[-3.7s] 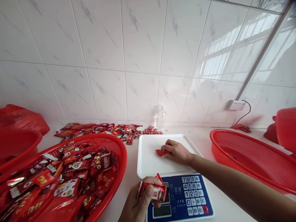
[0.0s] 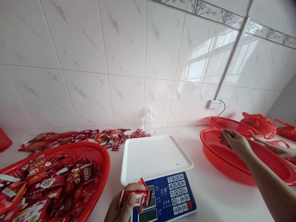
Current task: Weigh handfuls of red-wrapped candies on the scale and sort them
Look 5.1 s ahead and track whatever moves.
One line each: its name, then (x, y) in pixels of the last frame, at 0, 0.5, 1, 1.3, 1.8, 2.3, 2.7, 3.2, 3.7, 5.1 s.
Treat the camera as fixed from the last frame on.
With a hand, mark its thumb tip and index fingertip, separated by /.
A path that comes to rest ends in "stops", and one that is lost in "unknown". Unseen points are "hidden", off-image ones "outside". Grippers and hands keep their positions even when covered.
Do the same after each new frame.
pair of red candy packets: hidden hidden hidden (132, 190) (159, 161) (162, 158) stops
handful of red-wrapped candies: hidden hidden hidden hidden hidden hidden hidden (82, 192) (84, 189) (158, 165)

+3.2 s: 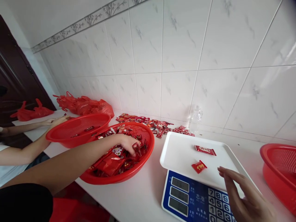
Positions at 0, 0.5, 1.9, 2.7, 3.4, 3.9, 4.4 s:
handful of red-wrapped candies: (137, 149) (138, 147) (196, 160) (200, 156) (200, 156) (201, 156) (198, 153)
left hand: (134, 157)/(140, 150) (134, 153)/(139, 152) (217, 167)/(210, 144) (219, 149)/(206, 137) (216, 154)/(207, 143) (218, 154)/(203, 139) (193, 146)/(198, 142)
right hand: (225, 180)/(221, 171) (225, 179)/(221, 171) (225, 165)/(222, 155) (241, 174)/(284, 167) (240, 171)/(272, 160) (240, 170)/(262, 157) (238, 170)/(257, 156)

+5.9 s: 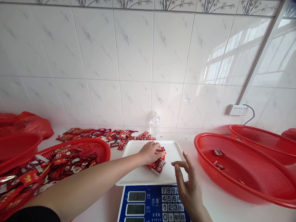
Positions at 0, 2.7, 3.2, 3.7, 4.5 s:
left hand: (164, 154)/(161, 149) (147, 159)/(146, 157) (145, 163)/(146, 156) (145, 167)/(145, 158) (167, 176)/(166, 157)

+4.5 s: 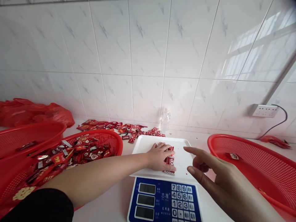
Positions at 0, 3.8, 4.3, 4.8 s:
few small red candies: hidden hidden (111, 158) (133, 143)
left hand: (177, 172)/(176, 153) (108, 171)/(114, 156) (108, 164)/(111, 160) (137, 142)/(137, 139)

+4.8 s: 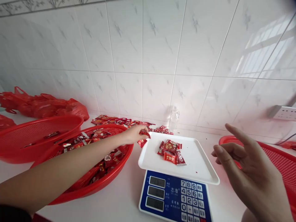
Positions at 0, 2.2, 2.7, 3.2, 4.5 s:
handful of red-wrapped candies: (172, 152) (175, 154) (176, 155) (176, 152) (197, 133)
few small red candies: (143, 137) hidden hidden hidden (159, 153)
left hand: (147, 136)/(148, 134) (181, 161)/(182, 146) (186, 156)/(182, 141) (185, 158)/(181, 144) (204, 134)/(202, 131)

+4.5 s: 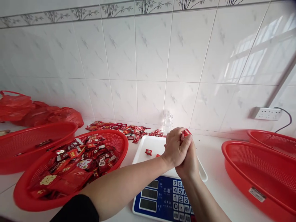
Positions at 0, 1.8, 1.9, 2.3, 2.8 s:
left hand: (189, 135)/(189, 132) (139, 164)/(140, 150) (139, 163)/(140, 149) stops

